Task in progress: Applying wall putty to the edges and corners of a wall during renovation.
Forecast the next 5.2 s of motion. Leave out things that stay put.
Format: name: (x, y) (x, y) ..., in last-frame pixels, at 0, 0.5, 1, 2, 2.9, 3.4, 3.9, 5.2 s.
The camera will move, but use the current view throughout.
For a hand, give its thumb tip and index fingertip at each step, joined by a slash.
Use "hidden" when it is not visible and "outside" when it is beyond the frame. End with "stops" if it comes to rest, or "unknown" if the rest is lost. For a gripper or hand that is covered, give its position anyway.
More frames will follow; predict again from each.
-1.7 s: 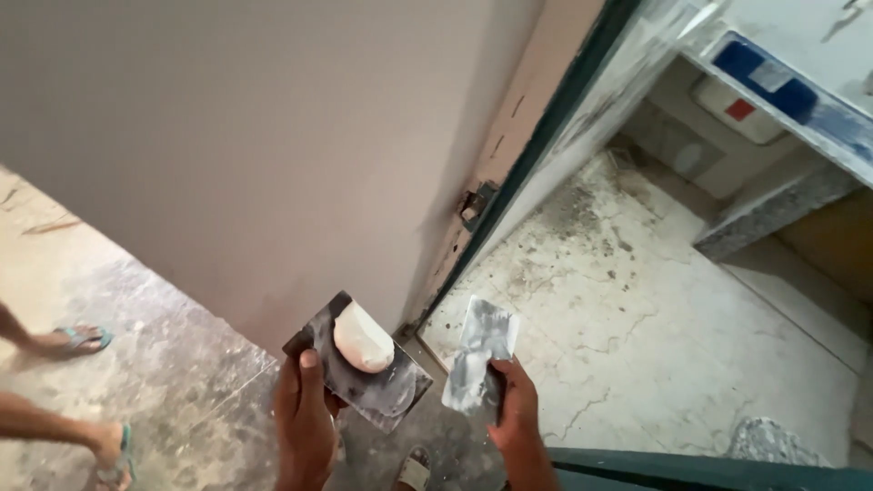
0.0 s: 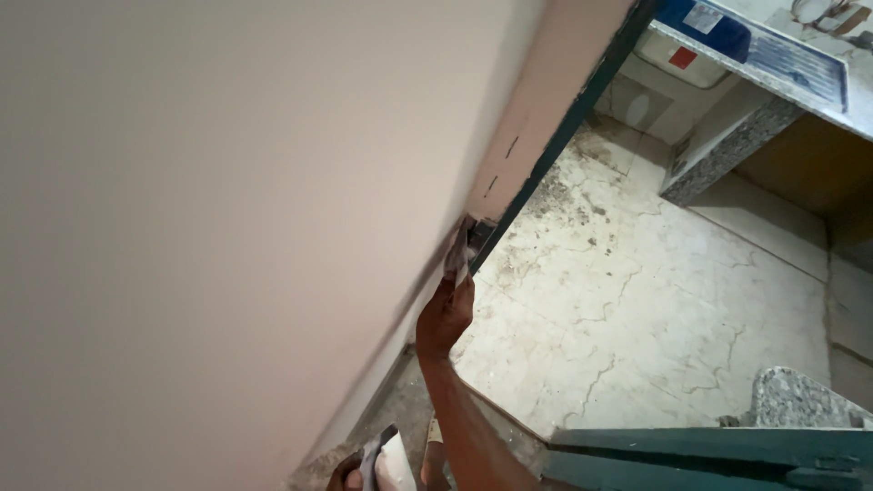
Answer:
wide metal putty blade with a lump of putty: hidden hidden (410, 461) outside (417, 490) (426, 434) (431, 403) (409, 420)
putty-smeared metal scraper blade: (460, 252) (456, 252) (523, 428) (508, 463) (489, 433) (484, 383) (488, 366) (463, 299)
right hand: (450, 275)/(457, 258) (453, 275)/(464, 258) (518, 455)/(510, 431) (523, 463)/(511, 457) (505, 429)/(497, 426) (489, 384)/(490, 381) (495, 365)/(487, 364) (470, 305)/(469, 303)

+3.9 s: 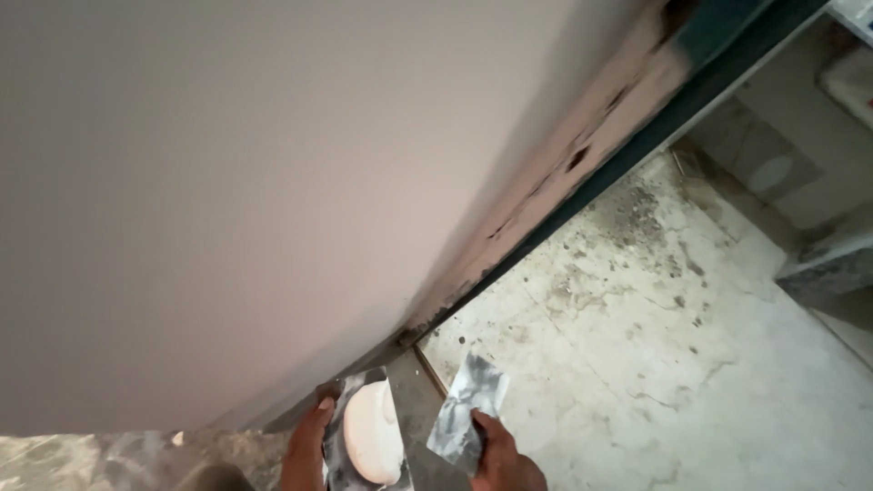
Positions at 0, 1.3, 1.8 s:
wide metal putty blade with a lump of putty: (366, 436) (327, 450) (332, 456)
putty-smeared metal scraper blade: (468, 413) (464, 297) (467, 288)
left hand: (324, 434)/(335, 430) (276, 433)/(286, 423) (292, 445)/(297, 433)
right hand: (478, 415)/(467, 410) (472, 309)/(472, 307) (460, 294)/(464, 302)

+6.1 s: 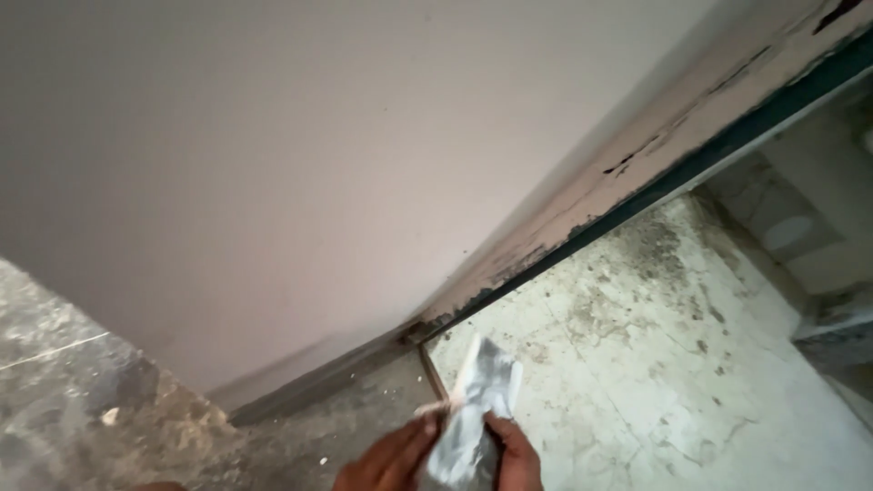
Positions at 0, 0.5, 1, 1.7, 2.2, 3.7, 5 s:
wide metal putty blade with a lump of putty: hidden outside (387, 484) (399, 487) (373, 484) (473, 463) (449, 475)
putty-smeared metal scraper blade: hidden (466, 399) (469, 357) (461, 344) (478, 385) (580, 400) (479, 311)

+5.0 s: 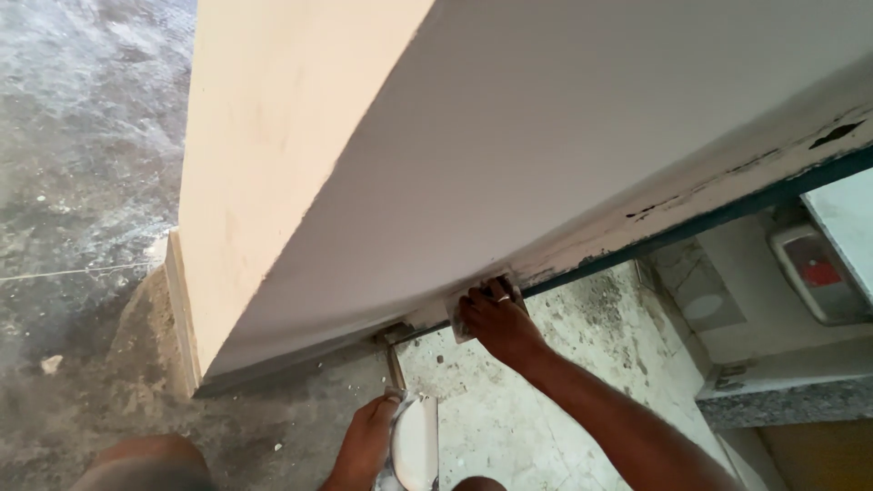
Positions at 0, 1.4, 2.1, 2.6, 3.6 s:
wide metal putty blade with a lump of putty: (411, 445) (448, 347) (427, 414) (436, 411) (403, 427)
putty-smeared metal scraper blade: (484, 303) (452, 402) (531, 331) (541, 283) (526, 360)
left hand: (391, 401)/(403, 403) (428, 334)/(434, 311) (424, 417)/(429, 399) (429, 415)/(430, 399) (383, 380)/(394, 378)
right hand: (480, 326)/(468, 302) (473, 439)/(471, 427) (533, 347)/(520, 314) (541, 309)/(519, 279) (557, 401)/(528, 359)

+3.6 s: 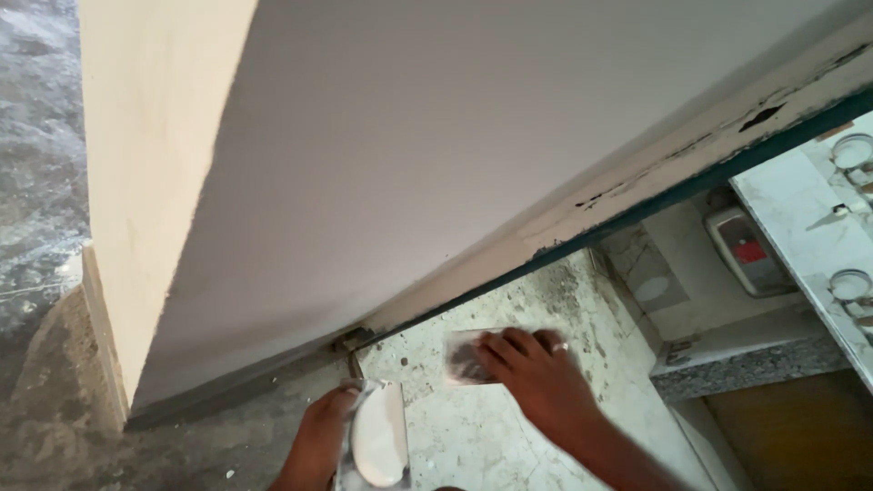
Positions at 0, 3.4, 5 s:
wide metal putty blade with a lump of putty: (375, 436) (364, 396) (410, 459)
putty-smeared metal scraper blade: (494, 356) hidden (647, 213)
left hand: (351, 391)/(364, 388) (353, 356)/(365, 360) (390, 459)/(398, 444)

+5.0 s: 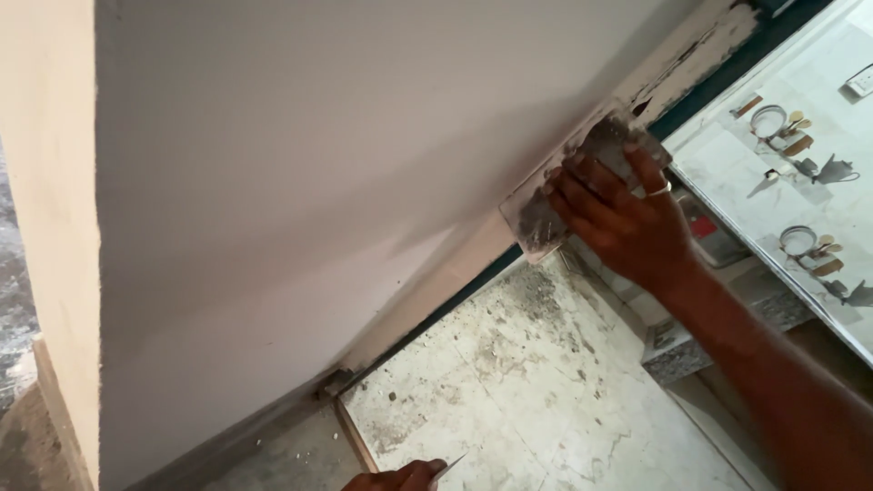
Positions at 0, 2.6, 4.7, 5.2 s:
wide metal putty blade with a lump of putty: (445, 472) hidden (396, 370) (422, 387)
putty-smeared metal scraper blade: (584, 180) (680, 125) hidden hidden
right hand: (569, 204)/(557, 185) (685, 138)/(656, 125) unknown

